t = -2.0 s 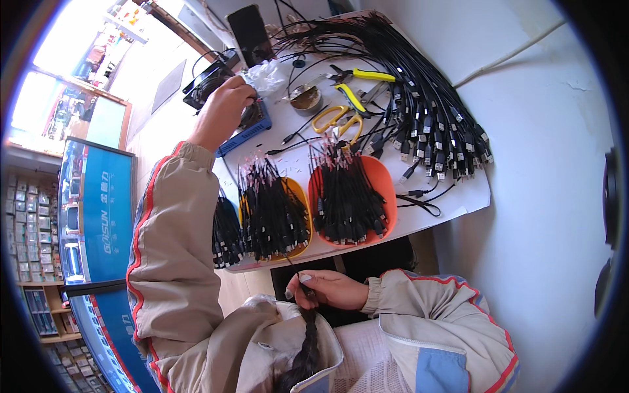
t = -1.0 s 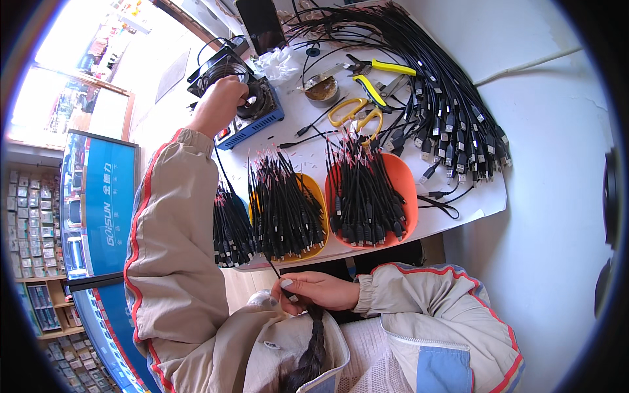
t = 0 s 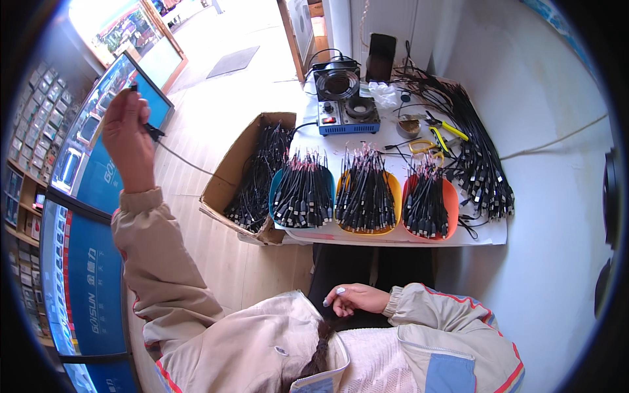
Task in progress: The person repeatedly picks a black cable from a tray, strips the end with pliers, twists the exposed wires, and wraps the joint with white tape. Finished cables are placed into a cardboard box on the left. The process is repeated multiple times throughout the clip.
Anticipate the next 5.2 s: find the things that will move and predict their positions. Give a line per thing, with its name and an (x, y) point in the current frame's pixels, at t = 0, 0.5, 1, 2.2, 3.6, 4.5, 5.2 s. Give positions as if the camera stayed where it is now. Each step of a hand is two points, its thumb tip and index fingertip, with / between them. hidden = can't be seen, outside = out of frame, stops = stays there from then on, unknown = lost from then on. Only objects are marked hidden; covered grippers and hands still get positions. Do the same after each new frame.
black multi-head cable: (172, 153) (226, 150) hidden hidden hidden hidden hidden
short black cable: hidden hidden hidden (339, 250) (374, 274) (355, 245) (360, 243)
short black cable: hidden hidden hidden hidden hidden (384, 177) (398, 200)
left hand: (132, 96)/(133, 91) (219, 122)/(218, 117) (264, 140)/(262, 135) (338, 246)/(337, 249) (371, 268)/(375, 267) (353, 248)/(359, 239) (356, 231)/(360, 221)
right hand: (337, 290)/(329, 305) (345, 285)/(339, 304) (345, 284)/(338, 302) (386, 257)/(375, 256) (393, 257)/(383, 259) (384, 177)/(389, 178) (398, 191)/(402, 185)

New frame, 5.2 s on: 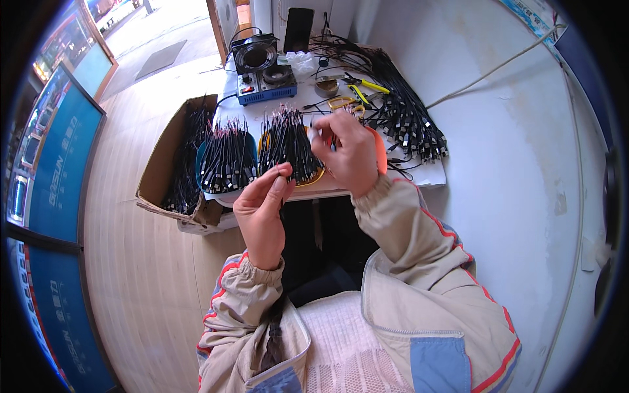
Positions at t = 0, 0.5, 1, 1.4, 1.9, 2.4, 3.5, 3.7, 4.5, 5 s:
short black cable: (286, 192) (312, 212) (331, 212) (333, 213) (335, 217) (334, 217) (337, 219) (334, 206) (343, 205) (349, 210)
short black cable: (316, 142) (317, 208) (334, 210) (336, 210) (338, 214) (337, 214) hidden hidden hidden hidden
short black cable: hidden hidden hidden hidden hidden hidden hidden (360, 147) (345, 206) (353, 206)
left hand: (279, 180)/(281, 169) (306, 191)/(313, 182) (324, 200)/(331, 194) (328, 202)/(332, 193) (330, 208)/(336, 200) (329, 209)/(333, 201) (334, 212)/(338, 209) (332, 204)/(337, 201) (345, 190)/(348, 179) (350, 201)/(357, 195)
right hand: (315, 134)/(318, 127) (323, 201)/(327, 194) (345, 197)/(342, 190) (350, 196)/(346, 185) (352, 197)/(346, 195) (350, 204)/(347, 197) (349, 192)/(342, 195) (364, 141)/(369, 141) (347, 211)/(352, 203) (365, 195)/(362, 189)

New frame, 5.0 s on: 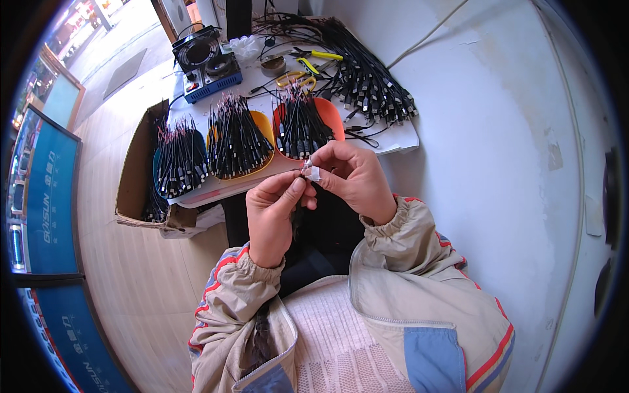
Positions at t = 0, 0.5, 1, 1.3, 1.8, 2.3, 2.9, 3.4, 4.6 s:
short black cable: (300, 192) (309, 192) (309, 192) (307, 194) (305, 198) (308, 198) (300, 192) (300, 187) (305, 226)
long black USB cable: hidden hidden hidden hidden hidden hidden (349, 54) (392, 19) (303, 191)
left hand: (299, 182)/(307, 174) (304, 191)/(316, 185) (307, 191)/(315, 192) unknown
right hand: (313, 172)/(311, 166) (319, 180)/(314, 172) (361, 79)/(367, 82) (363, 69)/(374, 70) (364, 68)/(375, 69) (354, 65)/(366, 63) (351, 63)/(362, 64) (383, 52)/(387, 55) (308, 171)/(301, 165)

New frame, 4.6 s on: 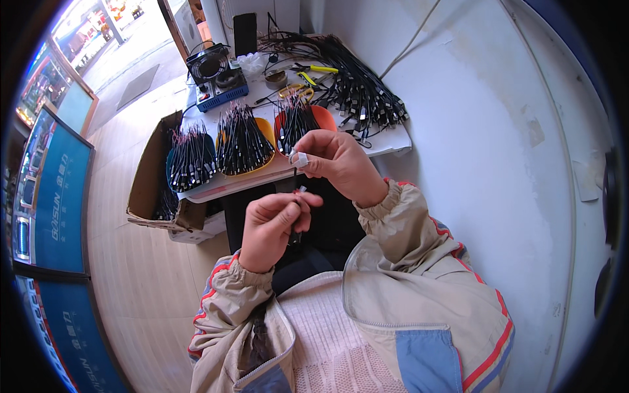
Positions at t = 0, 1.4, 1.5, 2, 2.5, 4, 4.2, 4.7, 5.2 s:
short black cable: (297, 208) (300, 198) (301, 198) (313, 209) (306, 201) (292, 213) (297, 218) (304, 213) (302, 216)
long black USB cable: (296, 177) (301, 196) (302, 196) (313, 208) (307, 200) hidden hidden hidden hidden
left hand: (292, 201)/(304, 199) (296, 201)/(305, 190) (297, 201)/(306, 191) (307, 213)/(314, 205) (301, 206)/(307, 199) (288, 214)/(296, 218) (292, 220)/(299, 224) (298, 224)/(299, 210) (298, 224)/(298, 215)
right hand: (299, 158)/(294, 155) (318, 183)/(308, 183) (318, 183)/(308, 183) (319, 194)/(310, 195) (310, 187)/(303, 183) (323, 178)/(323, 174) (315, 219)/(310, 200) (313, 214)/(314, 210) (316, 218)/(314, 205)

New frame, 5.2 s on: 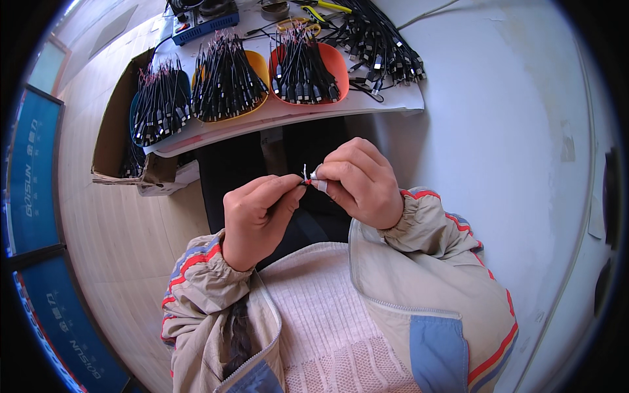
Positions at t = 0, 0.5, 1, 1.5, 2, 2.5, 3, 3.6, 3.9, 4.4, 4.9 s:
short black cable: (303, 182) (302, 184) (300, 199) (284, 195) (299, 201) (301, 198) (299, 202) (312, 209) (307, 213) (292, 167) outside
left hand: (297, 191)/(298, 180) (301, 194)/(301, 187) (295, 203)/(303, 198) (279, 198)/(288, 195) (294, 201)/(300, 195) (294, 200)/(298, 194) (291, 201)/(302, 199) (304, 215)/(312, 206) (297, 220)/(304, 210) (283, 179)/(284, 164) outside
right hand: (321, 185)/(322, 170) (324, 192)/(325, 172) (320, 196)/(320, 178) (338, 172)/(339, 158) (314, 198)/(315, 183) (321, 196)/(322, 181) (322, 202)/(320, 190) (323, 206)/(323, 198) (330, 220)/(328, 200) (324, 159)/(332, 148) (305, 187)/(310, 180)

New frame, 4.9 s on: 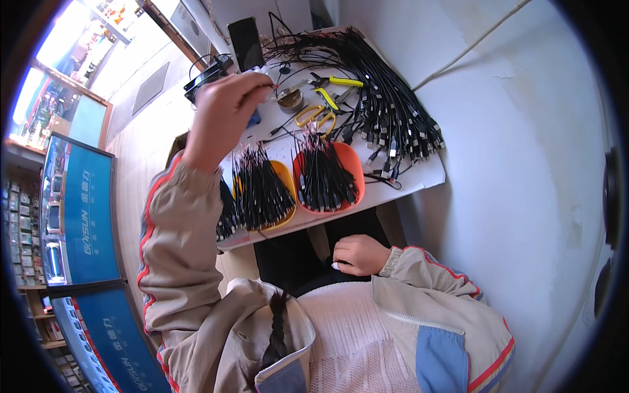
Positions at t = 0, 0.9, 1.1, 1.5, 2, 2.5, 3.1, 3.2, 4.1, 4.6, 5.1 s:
short black cable: (270, 88) (293, 95) (294, 95) (266, 97) (227, 105) (235, 108) (142, 205) (123, 241) (128, 218) hidden hidden
long black USB cable: (258, 232) (253, 233) (252, 233) (250, 234) (244, 238) (245, 240) (187, 235) (166, 247) (147, 222) hidden hidden
left hand: (266, 97)/(268, 87) (284, 106)/(291, 103) (285, 106)/(290, 103) (262, 101)/(262, 97) (224, 111)/(224, 111) (226, 112)/(228, 112) (133, 173)/(134, 165) (93, 223)/(95, 210) (110, 199)/(111, 195) (179, 172)/(177, 170) (224, 187)/(218, 188)
right hand: (337, 267)/(341, 261) (344, 255)/(346, 251) (344, 255)/(346, 251) (343, 254)/(346, 249) (342, 251)/(345, 248) (344, 252)/(345, 248) (343, 247)/(345, 245) (342, 246)/(345, 243) (337, 243)/(339, 241) (337, 245)/(340, 243) (336, 258)/(340, 255)

